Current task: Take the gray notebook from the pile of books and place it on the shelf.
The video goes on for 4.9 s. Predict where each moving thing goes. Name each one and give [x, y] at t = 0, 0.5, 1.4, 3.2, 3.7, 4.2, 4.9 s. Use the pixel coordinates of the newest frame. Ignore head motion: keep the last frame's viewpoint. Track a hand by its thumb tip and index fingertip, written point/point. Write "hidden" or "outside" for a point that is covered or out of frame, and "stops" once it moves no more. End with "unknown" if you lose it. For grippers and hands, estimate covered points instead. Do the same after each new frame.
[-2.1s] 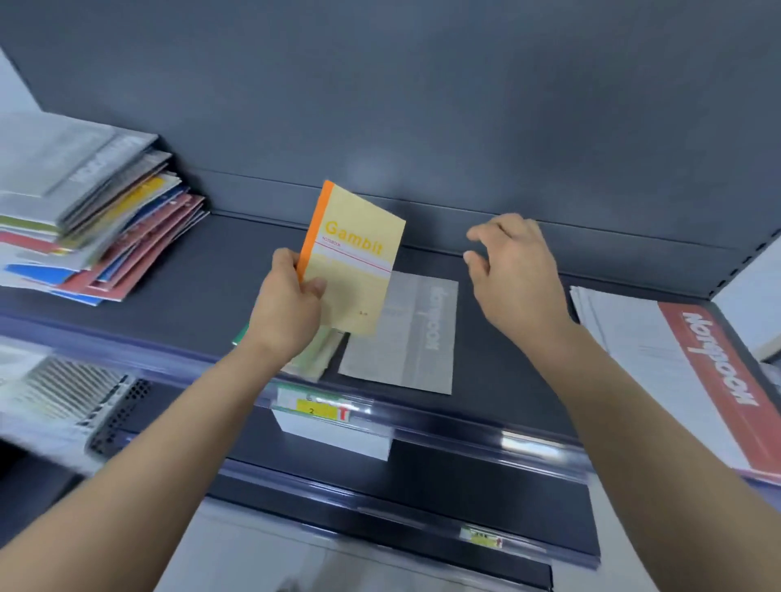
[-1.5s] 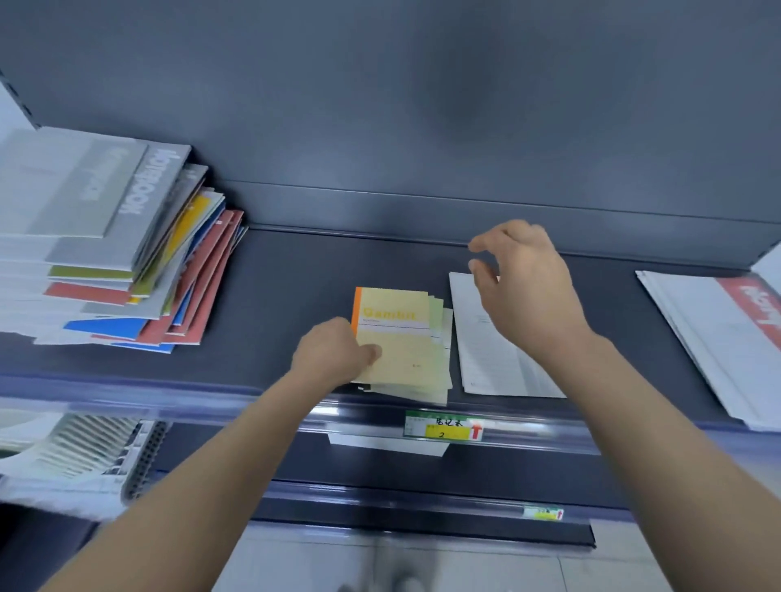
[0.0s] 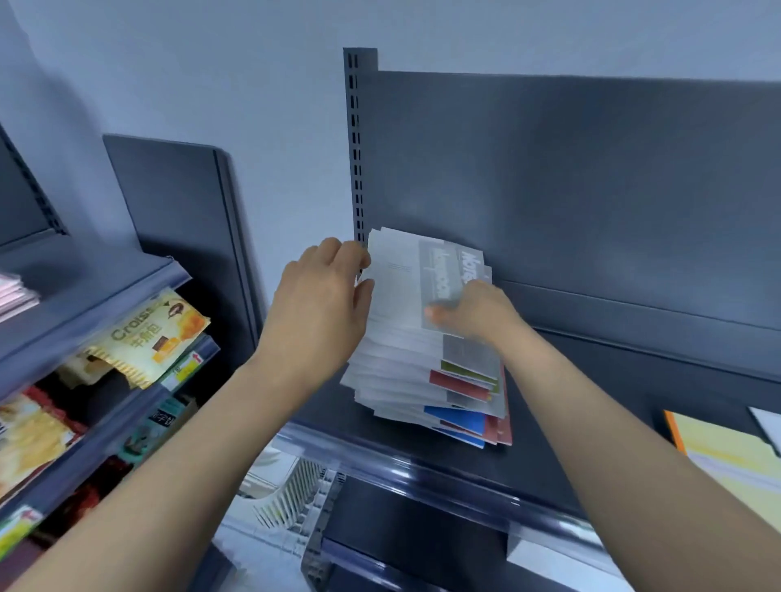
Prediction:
small gray notebook: [412, 281] [497, 219] [577, 239] outside outside stops
large gray notebook: [421, 339] [421, 339] [438, 263] outside outside outside outside
left hand: [361, 282]/[359, 265] [375, 284]/[361, 277] [375, 276]/[371, 258] outside/[763, 371] outside outside outside
right hand: [429, 308]/[452, 311] [561, 241]/[555, 225] [660, 276]/[647, 260] outside outside outside outside

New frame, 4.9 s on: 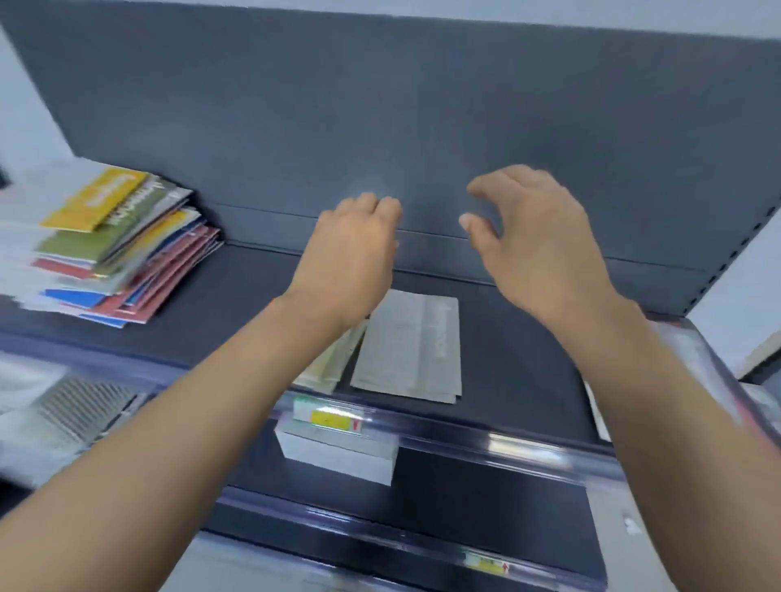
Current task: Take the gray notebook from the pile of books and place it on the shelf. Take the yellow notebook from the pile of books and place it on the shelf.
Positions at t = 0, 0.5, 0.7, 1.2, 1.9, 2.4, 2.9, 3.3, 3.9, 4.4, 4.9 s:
yellow and white notebook: [67, 195] [67, 195] [67, 195] [59, 191] [75, 118] [84, 117] [108, 166] [207, 203] [396, 293] [420, 330] [527, 353]
yellow Gambit notepad with orange spine: hidden hidden hidden hidden [45, 187] [49, 185] [33, 148] [141, 172] [312, 227] [354, 230] [457, 250]
left hand: [384, 231]/[388, 217] outside outside outside [15, 183]/[10, 179] [43, 196]/[22, 177] [19, 158]/[5, 151] [116, 179]/[106, 172] [283, 233]/[278, 231] [326, 235]/[322, 231] [424, 254]/[420, 252]
right hand: [469, 209]/[471, 187] outside outside [60, 199]/[92, 209] [112, 124]/[109, 123] [121, 122]/[130, 119] [146, 181]/[154, 175] [248, 225]/[257, 219] [447, 303]/[444, 299] [467, 334]/[473, 333] [582, 363]/[588, 359]

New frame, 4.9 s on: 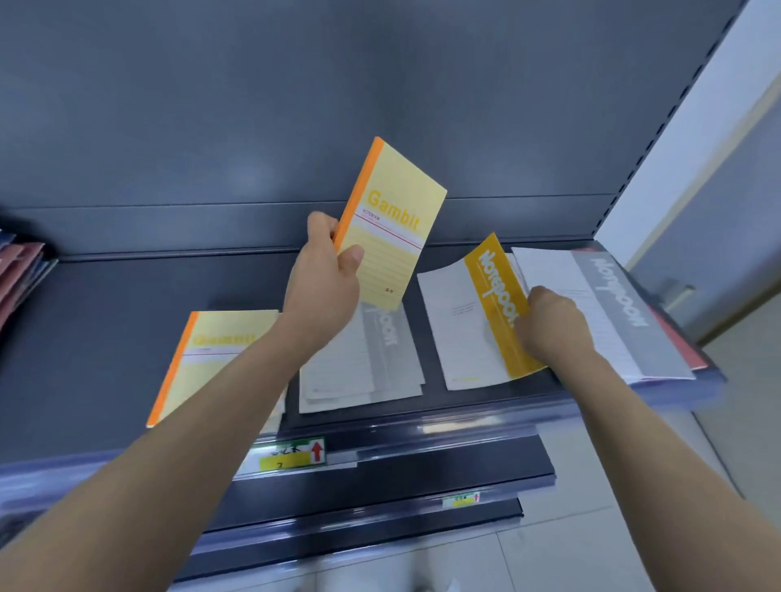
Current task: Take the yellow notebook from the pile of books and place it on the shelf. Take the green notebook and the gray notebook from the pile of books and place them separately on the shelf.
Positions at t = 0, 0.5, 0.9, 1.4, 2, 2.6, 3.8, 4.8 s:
yellow Gambit notepad with orange spine: [389, 225] [373, 257] [225, 325] [219, 355] [224, 349] stops
left hand: [351, 237]/[344, 235] [342, 277]/[328, 278] [189, 334]/[171, 336] [187, 369]/[151, 355] outside outside outside outside
right hand: [532, 316]/[535, 308] [497, 292]/[505, 290] [364, 262]/[373, 264] [242, 266]/[260, 272] outside outside outside outside

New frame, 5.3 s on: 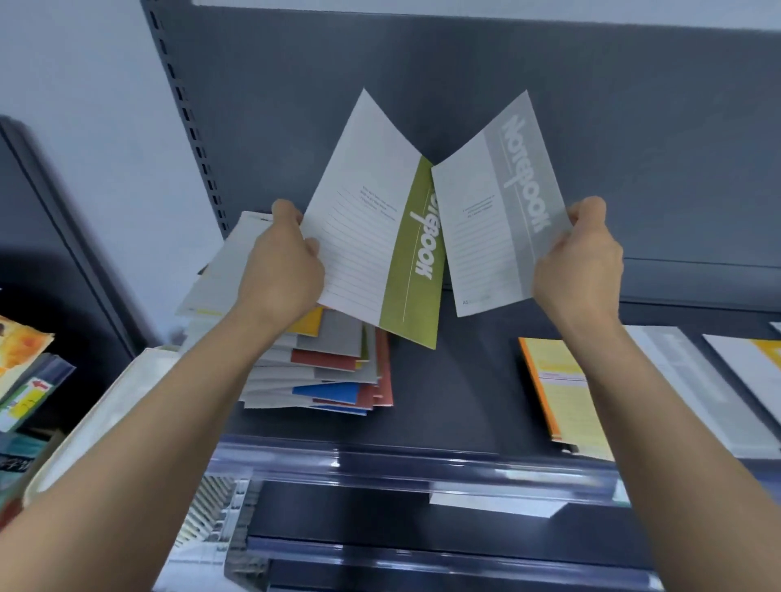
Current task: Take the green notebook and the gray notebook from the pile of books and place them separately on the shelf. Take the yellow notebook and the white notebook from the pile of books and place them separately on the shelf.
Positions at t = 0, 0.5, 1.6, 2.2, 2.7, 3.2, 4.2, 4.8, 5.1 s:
small gray notebook: [498, 210] [755, 267] [715, 403] stops
green and white notebook: [376, 226] [599, 247] [716, 269] outside outside outside stops
yellow and white notebook: [238, 275] [238, 275] [238, 275] [238, 275] [238, 275] [238, 275] [238, 275] [264, 273] [252, 271]
left hand: [306, 234]/[304, 222] [533, 282]/[534, 272] [648, 291]/[643, 291] outside outside outside [260, 325]/[244, 291] [192, 256]/[188, 238] [167, 258]/[173, 247]
right hand: [574, 248]/[566, 220] outside outside outside outside outside [385, 253]/[376, 208] [282, 280]/[308, 279] [254, 289]/[308, 259]

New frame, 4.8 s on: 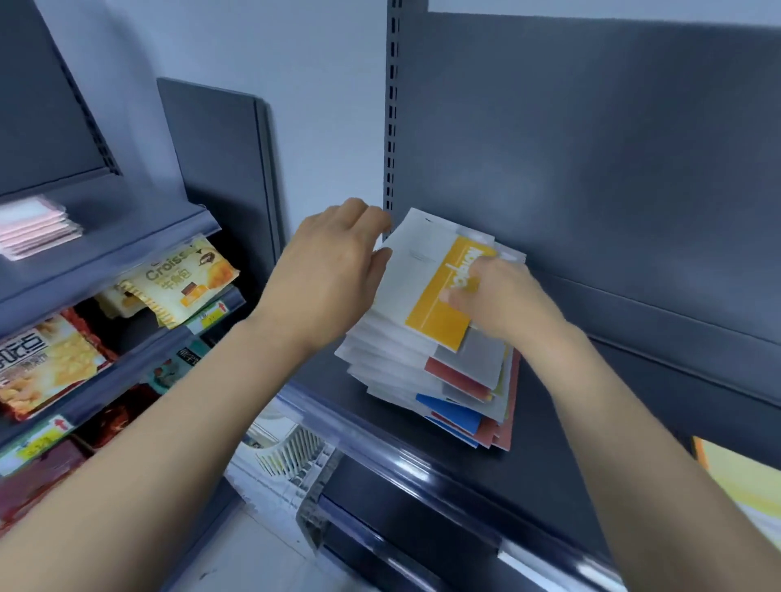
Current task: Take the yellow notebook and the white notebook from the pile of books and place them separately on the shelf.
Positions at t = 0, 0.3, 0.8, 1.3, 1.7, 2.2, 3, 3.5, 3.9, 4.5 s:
yellow and white notebook: [430, 278] [423, 275] [520, 254] [555, 239] [585, 244] outside outside outside outside outside
white Gambit notepad with dark spine: hidden hidden [420, 259] [433, 248] [469, 233] [645, 323] outside outside outside outside
left hand: [380, 249]/[379, 231] [353, 243]/[359, 233] [401, 252]/[390, 236] [406, 255]/[388, 237] [432, 240]/[424, 236] [577, 328]/[570, 324] outside outside outside [751, 532]/[686, 488]
right hand: [442, 289]/[466, 294] [412, 288]/[467, 272] [577, 274]/[591, 259] [614, 254]/[621, 238] [657, 265]/[647, 254] outside outside outside outside outside

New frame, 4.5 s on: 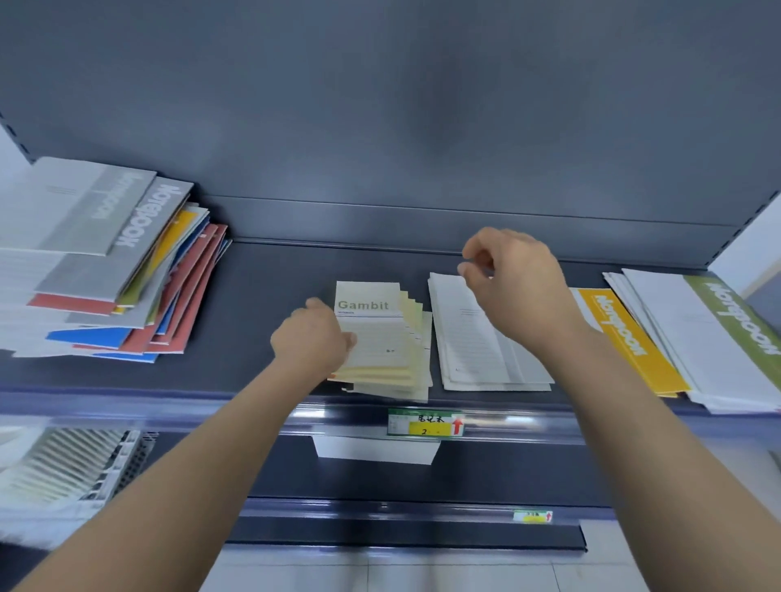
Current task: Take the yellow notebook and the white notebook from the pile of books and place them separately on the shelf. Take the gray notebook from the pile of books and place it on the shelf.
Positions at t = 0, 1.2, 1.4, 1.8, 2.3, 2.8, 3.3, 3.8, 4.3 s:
small gray notebook: [71, 205] [71, 205] [43, 202] [63, 205] [134, 151] [159, 142] [290, 147] [465, 215] [653, 247]
large gray notebook: [85, 266] [85, 266] [85, 266] [85, 266] [97, 237] [83, 222] [151, 179] [336, 203] [499, 210]
left hand: [350, 332]/[315, 322] outside outside outside [17, 228]/outside outside [60, 205]/[53, 194] [264, 221]/[252, 223] [439, 233]/[432, 236]
right hand: [465, 257]/[469, 254] [58, 148]/[75, 134] [49, 188]/[86, 187] [77, 218]/[95, 215] [151, 171]/[165, 145] [190, 166]/[199, 141] [339, 171]/[338, 150] [523, 261]/[528, 232] [747, 309]/[748, 272]

